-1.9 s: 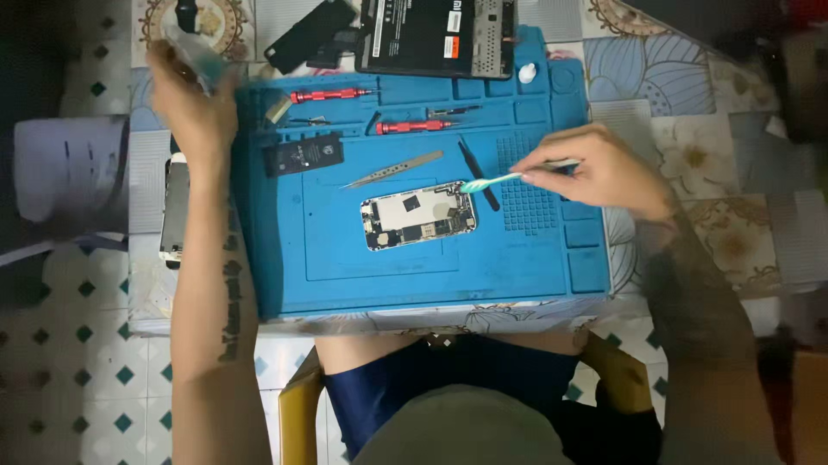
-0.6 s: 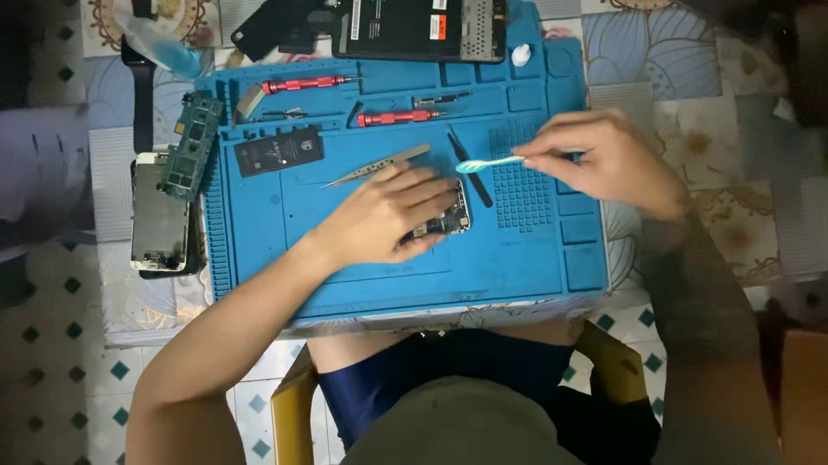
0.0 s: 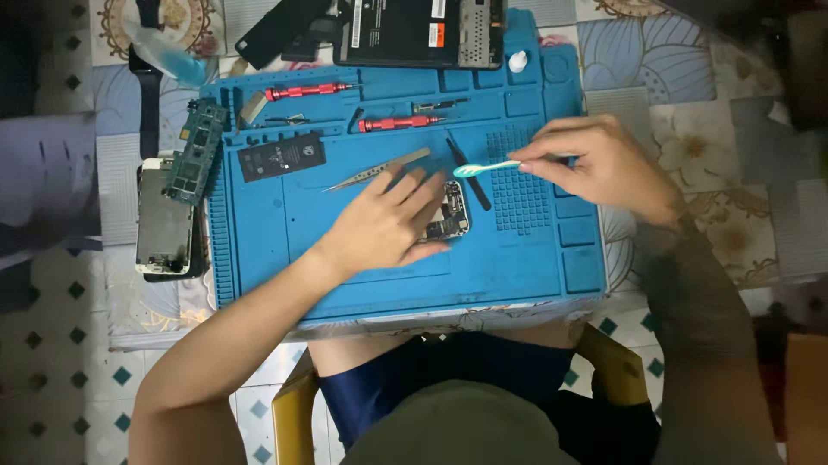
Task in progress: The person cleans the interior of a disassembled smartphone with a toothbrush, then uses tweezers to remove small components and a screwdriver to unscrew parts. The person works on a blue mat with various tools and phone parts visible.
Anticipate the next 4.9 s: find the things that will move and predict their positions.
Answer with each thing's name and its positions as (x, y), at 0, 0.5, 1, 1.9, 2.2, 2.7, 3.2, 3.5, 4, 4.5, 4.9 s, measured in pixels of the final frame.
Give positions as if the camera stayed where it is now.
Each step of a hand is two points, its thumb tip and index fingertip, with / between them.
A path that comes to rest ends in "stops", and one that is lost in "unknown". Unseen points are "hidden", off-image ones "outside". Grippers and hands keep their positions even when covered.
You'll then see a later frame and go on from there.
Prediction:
left hand: (452, 251)/(436, 199) (445, 219)/(441, 193) (444, 217)/(449, 189) (451, 219)/(454, 219) (437, 193)/(444, 190) (439, 193)/(442, 193) (444, 204)/(435, 215) (448, 211)/(438, 205) (448, 211)/(437, 199) (447, 211)/(440, 207) (447, 210)/(436, 198)
right hand: (523, 162)/(516, 162) (521, 163)/(515, 160) (522, 172)/(510, 161) (517, 164)/(508, 154) (517, 162)/(508, 152) (515, 167)/(510, 155) (514, 165)/(508, 154) (508, 175)/(503, 165) (510, 178)/(502, 174) (507, 181)/(502, 181) (504, 170)/(500, 167)

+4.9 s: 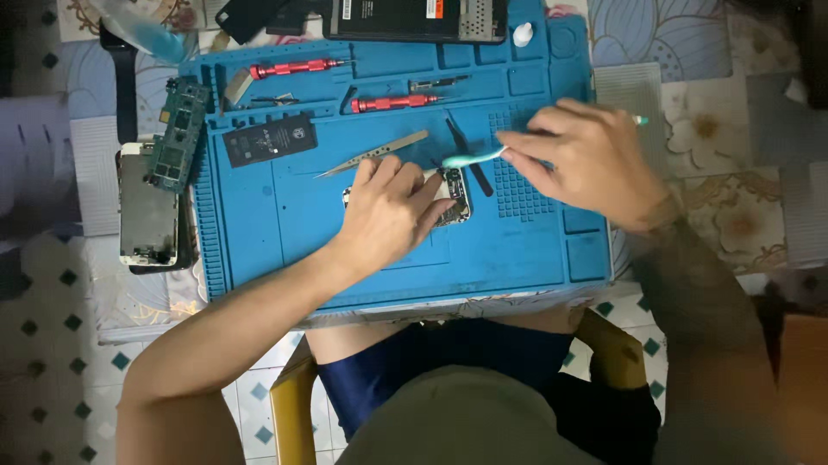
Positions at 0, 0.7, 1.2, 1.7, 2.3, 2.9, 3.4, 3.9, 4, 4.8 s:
green and white toothbrush: (537, 142) (529, 158) (529, 156) (515, 179) (518, 184) (518, 179) (520, 182) (512, 178) (523, 182) (553, 148)
left hand: (447, 197)/(436, 184) (450, 201)/(441, 174) (448, 204)/(441, 173) (440, 193)/(442, 169) (435, 240)/(445, 160) (435, 240)/(449, 166) (439, 247)/(441, 172) (440, 249)/(443, 172) (439, 247)/(442, 170) (425, 234)/(428, 168)
right hand: (507, 153)/(504, 150) (505, 160)/(507, 163) (507, 162)/(511, 166) (489, 180)/(503, 181) (492, 195)/(513, 194) (495, 188)/(517, 189) (505, 195)/(516, 192) (495, 190)/(516, 185) (508, 194)/(522, 190) (468, 214)/(464, 207)

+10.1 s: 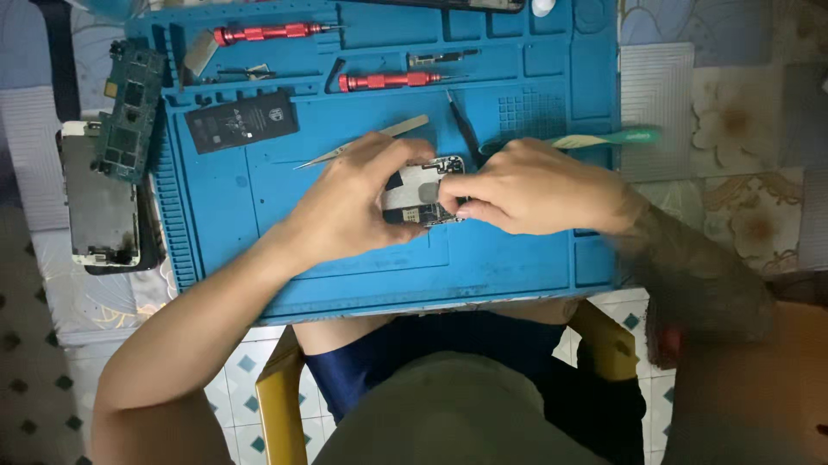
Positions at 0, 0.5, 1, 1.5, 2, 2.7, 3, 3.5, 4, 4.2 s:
right hand: (463, 209)/(457, 207) (478, 196)/(467, 204) (460, 217)/(453, 206) (468, 225)/(450, 220) (462, 208)/(466, 208) (477, 213)/(461, 190) (473, 213)/(461, 195) (471, 211)/(459, 197) (475, 210)/(452, 188) (477, 209)/(451, 182)

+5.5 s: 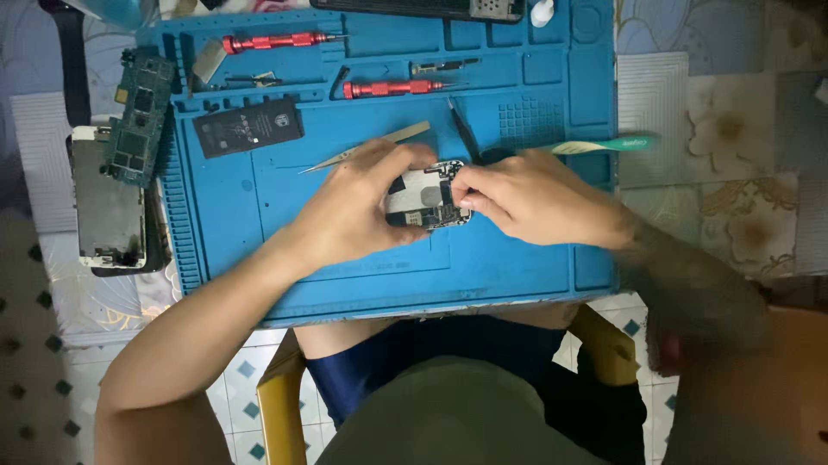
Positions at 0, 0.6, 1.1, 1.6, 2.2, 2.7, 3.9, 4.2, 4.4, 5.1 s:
opened smartphone chassis: (404, 199) (408, 192) (414, 198) (414, 198) (414, 198) (414, 198) (426, 203) (428, 211) (413, 255) (394, 279)
right hand: (470, 197)/(467, 201) (545, 32)/(570, 54) outside outside outside outside outside outside outside outside

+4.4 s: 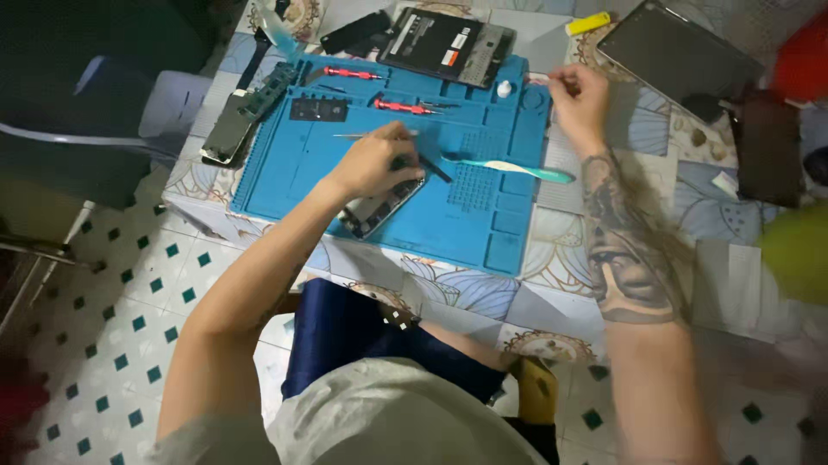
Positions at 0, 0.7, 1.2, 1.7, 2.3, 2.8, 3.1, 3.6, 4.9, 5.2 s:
opened smartphone chassis: (382, 204) (362, 210) (371, 177) (398, 191) (392, 189) (392, 189) (392, 189) (392, 189) (399, 177) (409, 165)
black pry tool: (433, 167) (433, 167) (433, 167) (433, 167) (438, 162) (453, 178) (448, 174) (456, 149) (424, 201) (436, 189)
metal tweezers: (371, 134) (371, 134) (371, 134) (371, 134) (371, 134) (371, 134) (371, 134) (378, 127) (360, 114) (359, 115)
left hand: (422, 176)/(413, 165) (380, 177)/(364, 169) (369, 140)/(369, 145) (365, 169)/(363, 157) (404, 145)/(410, 132) (394, 142)/(396, 146) (393, 139)/(392, 142) (379, 122)/(369, 115) (363, 115)/(366, 107) (369, 129)/(363, 111)
right hand: (554, 80)/(550, 76) (557, 84)/(552, 76) (556, 87)/(551, 78) (549, 84)/(544, 75) (474, 109)/(478, 116) (396, 159)/(410, 159) (406, 140)/(417, 164) (431, 124)/(420, 115) (385, 201)/(387, 155) (395, 187)/(397, 146)

